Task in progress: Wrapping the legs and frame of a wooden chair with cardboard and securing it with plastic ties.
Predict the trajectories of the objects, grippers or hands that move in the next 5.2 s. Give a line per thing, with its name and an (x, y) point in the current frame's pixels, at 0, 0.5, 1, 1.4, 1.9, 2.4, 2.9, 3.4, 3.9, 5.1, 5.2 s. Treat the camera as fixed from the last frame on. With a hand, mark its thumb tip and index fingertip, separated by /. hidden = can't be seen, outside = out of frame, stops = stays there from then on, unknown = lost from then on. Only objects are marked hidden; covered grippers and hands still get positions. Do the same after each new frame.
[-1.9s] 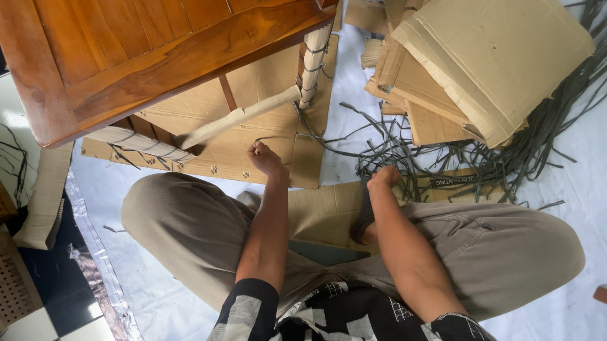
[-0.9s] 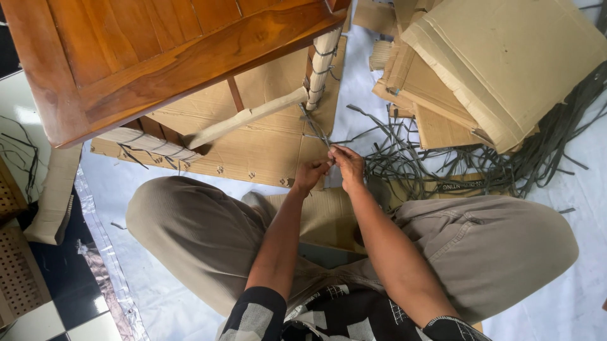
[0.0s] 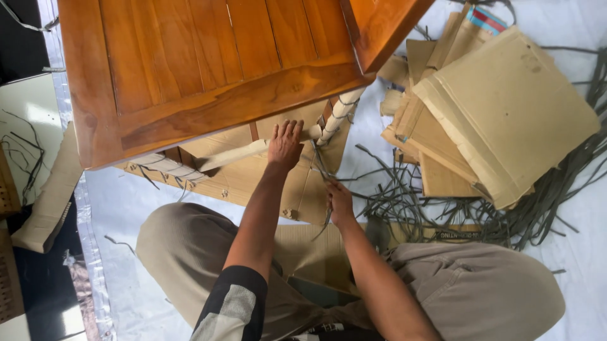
dark grey plastic tie: (329, 194) (315, 173) (305, 173) (308, 173) (313, 154) (311, 149) (309, 143) (303, 148) stops
left hand: (301, 146)/(301, 121) (302, 150)/(298, 138) (302, 139)/(300, 137) (303, 139)/(301, 135) (302, 143)/(300, 136) (302, 144)/(299, 142) (303, 144)/(297, 145) (299, 136)/(299, 144) (302, 140)/(298, 140) (306, 147)/(298, 147) (305, 147)/(295, 144)
right hand: (329, 185)/(328, 180) (319, 158)/(314, 161) (306, 150)/(306, 144) (311, 149)/(309, 146) (312, 149)/(313, 151) (307, 117)/(303, 121) (322, 132)/(306, 140) (300, 152)/(307, 141) (303, 150)/(304, 150) (299, 156)/(295, 154) (301, 153)/(295, 152)

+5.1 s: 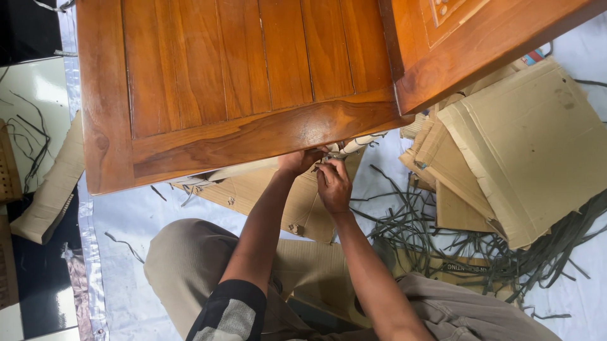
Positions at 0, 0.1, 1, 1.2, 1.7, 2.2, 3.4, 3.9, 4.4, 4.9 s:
left hand: (325, 156)/(316, 156) (324, 156)/(313, 151) (323, 157)/(316, 151) (321, 155)/(316, 152) (325, 161)/(319, 155) (312, 148)/(310, 148) (316, 147)/(316, 147) (321, 156)/(316, 149) stops
right hand: (319, 167)/(315, 165) (322, 166)/(316, 164) (323, 161)/(324, 157) (325, 158)/(323, 159) (330, 155)/(331, 158) (329, 165)/(330, 164) (323, 158)/(325, 154) (325, 155)/(327, 153) (329, 155)/(331, 153) (325, 157)/(325, 153)

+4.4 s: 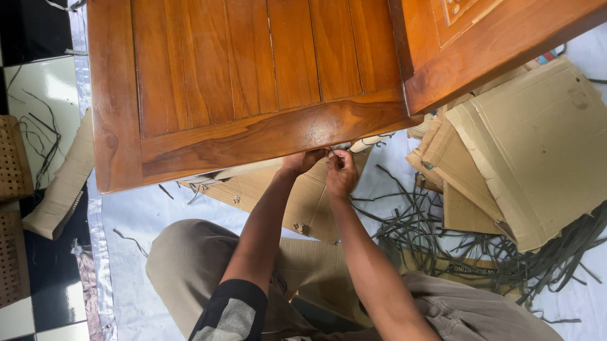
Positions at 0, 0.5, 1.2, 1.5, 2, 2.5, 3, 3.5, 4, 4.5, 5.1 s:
dark grey plastic tie: hidden hidden hidden hidden hidden hidden hidden (390, 224) (353, 200) (329, 201) (293, 211)
left hand: (327, 154)/(321, 150) (324, 152)/(317, 149) (323, 153)/(318, 149) (322, 152)/(316, 152) (322, 150)/(316, 151) (330, 155)/(324, 148) (334, 156)/(330, 146) (337, 155)/(327, 142) (354, 193)/(351, 192) (328, 199)/(330, 199) (279, 155)/(278, 154)
right hand: (333, 154)/(335, 152) (330, 156)/(329, 152) (325, 156)/(327, 151) (325, 161)/(328, 158) (328, 167)/(329, 168) (331, 183)/(333, 183) (374, 220)/(376, 219) (390, 221)/(393, 214) (353, 211)/(350, 205) (329, 202)/(330, 198) (287, 197)/(287, 190)

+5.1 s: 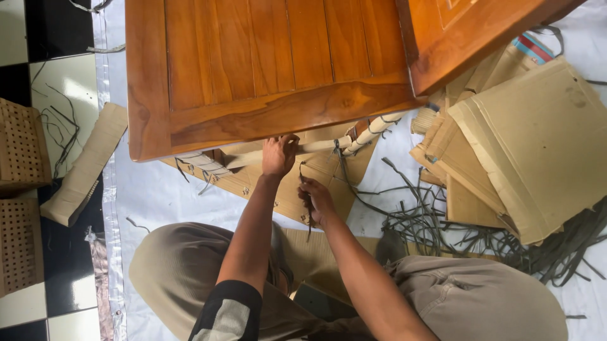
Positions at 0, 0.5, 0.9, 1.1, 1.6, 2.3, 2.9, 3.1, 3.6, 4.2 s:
dark grey plastic tie: (307, 199) (302, 186) (303, 188) (307, 186) (301, 161) (302, 148) (299, 149) (298, 150) (297, 156) (300, 159)
right hand: (302, 185)/(301, 179) (300, 160)/(299, 150) (301, 163)/(302, 151) (303, 161)/(304, 157) (299, 165)/(299, 168) (309, 134)/(305, 141) (328, 151)/(323, 152) (307, 156)/(310, 152) (293, 160)/(297, 152) (300, 167)/(298, 169)

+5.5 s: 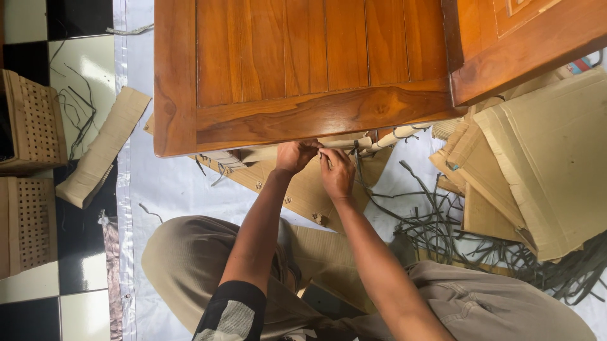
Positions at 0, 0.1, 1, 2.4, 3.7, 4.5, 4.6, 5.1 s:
left hand: (319, 152)/(320, 150) (319, 152)/(319, 149) (322, 149)/(312, 150) (310, 144)/(308, 146) (317, 145)/(312, 145) stops

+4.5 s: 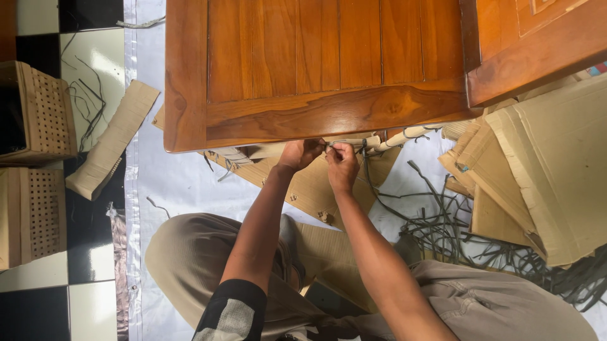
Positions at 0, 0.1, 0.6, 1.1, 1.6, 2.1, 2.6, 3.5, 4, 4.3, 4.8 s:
dark grey plastic tie: hidden hidden hidden hidden hidden hidden hidden hidden hidden (413, 225) (384, 208)
left hand: (326, 147)/(321, 147) (326, 150)/(321, 148) (324, 149)/(322, 146) (328, 147)/(321, 144) (323, 148)/(320, 148) (325, 144)/(319, 142) (323, 144)/(319, 141) (330, 147)/(330, 137) (383, 205)/(389, 193) (385, 225)/(390, 222) (384, 216)/(380, 212)
right hand: (326, 148)/(331, 146) (327, 147)/(332, 148) (329, 149)/(327, 145) (326, 149)/(326, 145) (326, 148)/(326, 145) (324, 154)/(327, 153) (324, 161)/(325, 163) (359, 207)/(359, 207) (392, 224)/(392, 221) (410, 230)/(408, 224) (389, 225)/(386, 219)

